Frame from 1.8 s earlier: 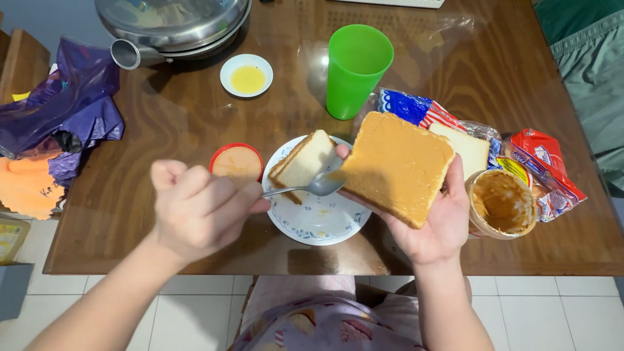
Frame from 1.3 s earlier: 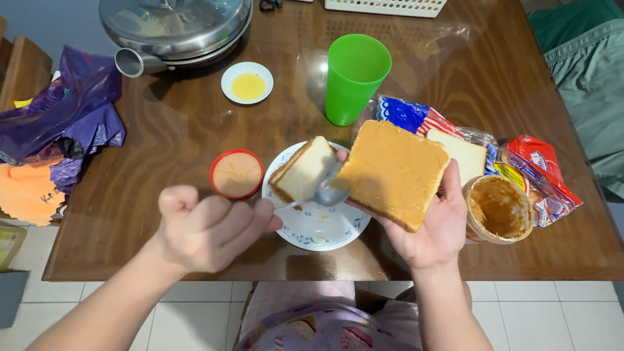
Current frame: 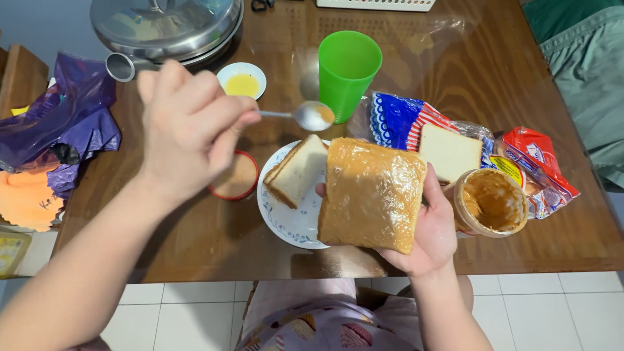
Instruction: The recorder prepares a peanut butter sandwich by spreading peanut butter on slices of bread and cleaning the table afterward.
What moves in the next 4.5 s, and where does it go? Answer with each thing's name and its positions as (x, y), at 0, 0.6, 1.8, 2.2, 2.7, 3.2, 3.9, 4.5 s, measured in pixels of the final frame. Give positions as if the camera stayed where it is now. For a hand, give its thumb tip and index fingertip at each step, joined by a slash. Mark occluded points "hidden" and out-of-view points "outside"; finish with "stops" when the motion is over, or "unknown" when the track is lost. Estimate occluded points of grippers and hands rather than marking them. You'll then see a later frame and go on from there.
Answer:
metal spoon: (283, 115) (303, 101) (352, 143) (344, 126) (326, 91) (360, 159) (368, 182) (341, 196)
bread slice with peanut butter: (372, 195) (361, 214) (343, 226) (340, 227) (353, 188) (362, 174) (368, 159) (379, 150)
left hand: (262, 119)/(255, 113) (274, 90)/(272, 95) (342, 118)/(309, 118) (327, 105)/(303, 105) (293, 88)/(289, 100) (347, 173)/(333, 165) (348, 197)/(341, 188) (308, 209)/(300, 198)
right hand: (429, 164)/(365, 154) (415, 174)/(375, 174) (399, 168)/(357, 173) (405, 169)/(364, 166) (413, 163)/(369, 148) (417, 156)/(374, 126) (433, 148)/(385, 122) (464, 145)/(393, 115)

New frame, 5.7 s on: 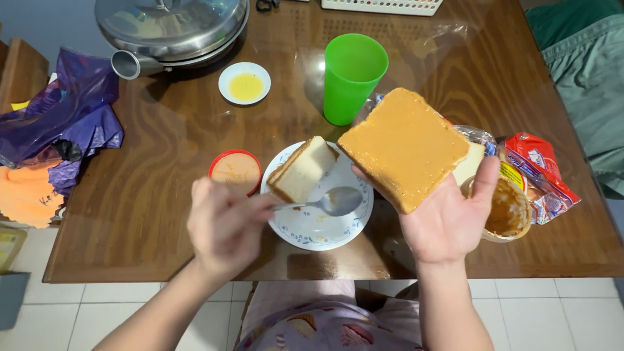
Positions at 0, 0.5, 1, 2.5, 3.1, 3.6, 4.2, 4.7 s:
metal spoon: (310, 204) (301, 111) (493, 110) (163, 33) (236, 120) (250, 113) (275, 132) (341, 114)
bread slice with peanut butter: (404, 148) hidden hidden (406, 187) (376, 190) (386, 197) (381, 174) (374, 182)
plain white bread slice: (472, 161) (472, 161) (481, 170) (342, 104) (377, 155) (390, 150) (393, 168) (383, 178)
left hand: (267, 204)/(268, 200) (312, 154)/(293, 152) (451, 154)/(459, 124) (282, 123)/(233, 105) (326, 175)/(289, 168) (333, 173)/(298, 164) (351, 190)/(315, 180) (347, 164)/(314, 169)

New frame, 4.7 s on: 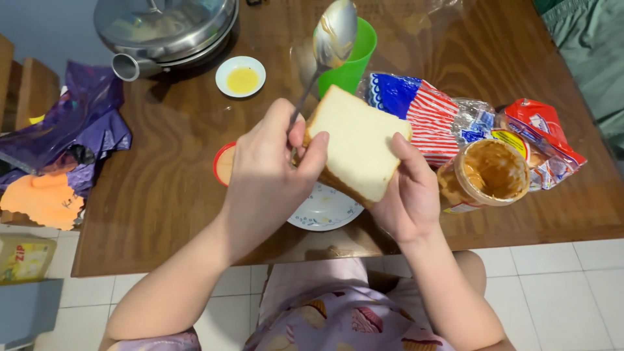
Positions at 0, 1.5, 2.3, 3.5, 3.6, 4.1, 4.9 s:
metal spoon: (310, 86) (264, 108) (272, 136) (206, 111) (206, 104) (168, 70) (304, 91)
bread slice with peanut butter: (355, 150) (336, 187) (325, 177) stops
plain white bread slice: (357, 142) (338, 181) (327, 171) stops
folded half sandwich: hidden (295, 158) (288, 158) (276, 155) stops
peanut butter jar: (484, 176) (484, 176) (484, 176) (477, 165) (477, 163) (394, 136) (369, 148)
red jar lid: (227, 164) (227, 164) (227, 164) (223, 141) (223, 135) (216, 121) (319, 144)
left hand: (324, 135)/(291, 143) (293, 169)/(262, 153) (285, 174)/(260, 171) (244, 176)/(192, 107) (246, 172)/(196, 100) (233, 151)/(184, 109) (344, 177)/(299, 137)
right hand: (400, 137)/(360, 119) (353, 183)/(346, 159) (407, 251)/(402, 218) (424, 193)/(462, 155) (424, 191)/(461, 154) (361, 171)/(411, 109) (355, 174)/(371, 116)

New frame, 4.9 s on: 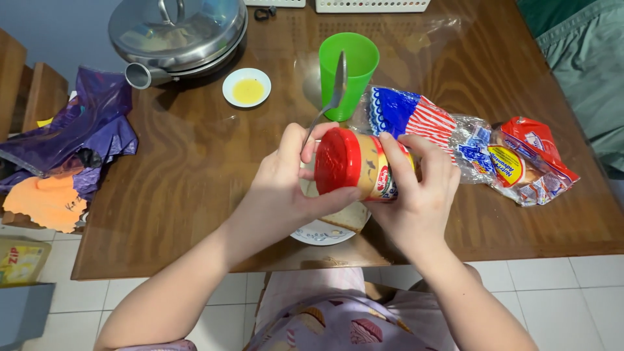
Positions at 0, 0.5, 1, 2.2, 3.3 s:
metal spoon: (324, 112) (382, 138) (301, 88) (204, 14) hidden
peanut butter jar: (380, 168) (391, 184) (374, 152) (278, 114) (299, 80)
red jar lid: (336, 164) (361, 167) (353, 135) (260, 70) (300, 45)
left hand: (359, 196)/(316, 155) (389, 183)/(356, 143) (344, 151)/(327, 133) (296, 88)/(232, 46) (326, 68)/(289, 4)
right hand: (365, 192)/(385, 137) (370, 197)/(400, 139) (353, 183)/(392, 123) (312, 133)/(347, 75) (407, 85)/(441, 48)

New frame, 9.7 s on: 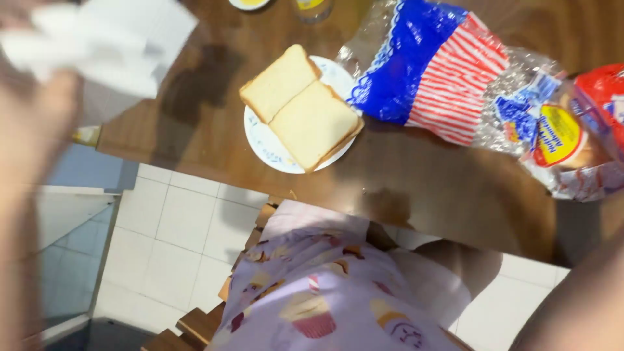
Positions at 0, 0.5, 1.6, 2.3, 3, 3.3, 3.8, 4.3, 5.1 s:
metal spoon: (612, 168) (537, 191) (371, 105) (588, 161) outside outside outside outside (486, 106)
white paper napkin: hidden (147, 129) (251, 175) (348, 151) (458, 185) (501, 192) (440, 215) (380, 197) (365, 137)

